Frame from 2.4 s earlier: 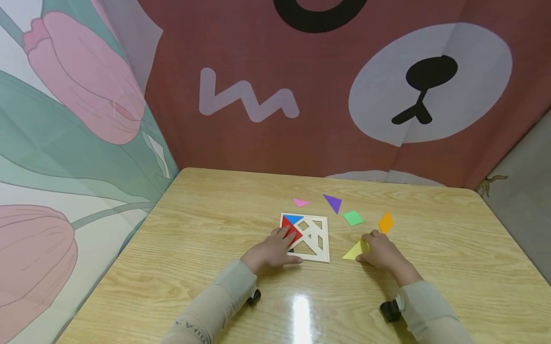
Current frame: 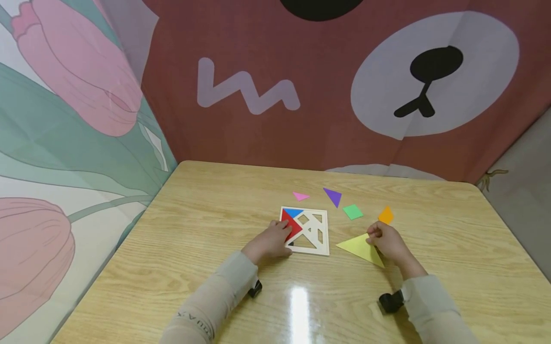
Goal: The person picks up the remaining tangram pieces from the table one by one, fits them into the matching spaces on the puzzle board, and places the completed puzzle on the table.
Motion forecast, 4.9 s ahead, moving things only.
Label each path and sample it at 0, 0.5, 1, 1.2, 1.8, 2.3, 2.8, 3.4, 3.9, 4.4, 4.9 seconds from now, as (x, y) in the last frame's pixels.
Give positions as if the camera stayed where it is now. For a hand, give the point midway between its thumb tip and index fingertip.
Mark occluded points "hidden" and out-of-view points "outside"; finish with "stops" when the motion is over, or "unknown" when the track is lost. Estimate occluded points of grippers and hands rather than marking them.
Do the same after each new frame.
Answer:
large yellow triangle piece: (362, 247) (359, 246) (354, 244) (353, 243) (344, 244) (337, 245) (329, 243) (321, 243) (318, 242) (314, 241) (311, 241)
right hand: (370, 237) (368, 235) (364, 233) (362, 232) (353, 232) (346, 233) (337, 232) (328, 231) (324, 232) (320, 231) (315, 230)

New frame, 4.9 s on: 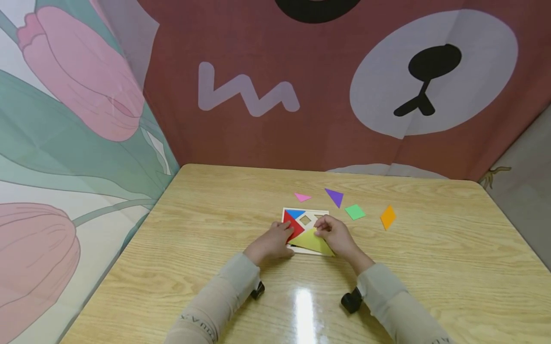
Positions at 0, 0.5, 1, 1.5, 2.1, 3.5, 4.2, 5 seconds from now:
right hand: (317, 230) (314, 230) (311, 230) (311, 230) (309, 230) (308, 233) stops

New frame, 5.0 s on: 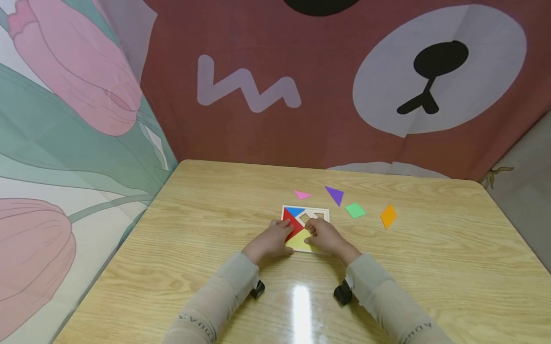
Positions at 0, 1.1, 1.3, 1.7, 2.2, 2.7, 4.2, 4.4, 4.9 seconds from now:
right hand: (307, 235) (308, 237) (309, 236) (312, 233) (319, 226) (326, 225) (348, 227) (351, 227) (359, 226)

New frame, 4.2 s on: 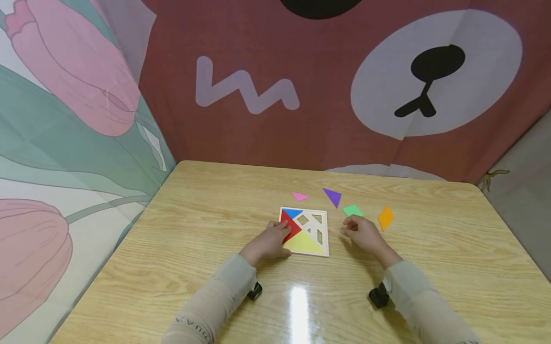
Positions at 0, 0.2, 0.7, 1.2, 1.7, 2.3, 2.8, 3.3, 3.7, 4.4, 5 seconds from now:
right hand: (345, 228) (348, 229) (356, 228) (364, 229) (371, 228) (377, 226) (383, 224) (385, 219) stops

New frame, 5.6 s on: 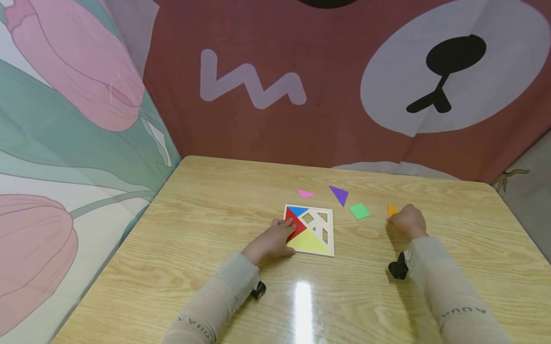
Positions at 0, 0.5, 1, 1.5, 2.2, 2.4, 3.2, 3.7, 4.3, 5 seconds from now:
orange parallelogram piece: (393, 214) (392, 219) (392, 225) (392, 225) (387, 225) (384, 225) (369, 227) (362, 228) (353, 228) (347, 228)
right hand: (396, 222) (396, 224) (401, 225) (401, 224) (397, 223) (394, 223) (379, 224) (373, 224) (362, 223) (356, 224)

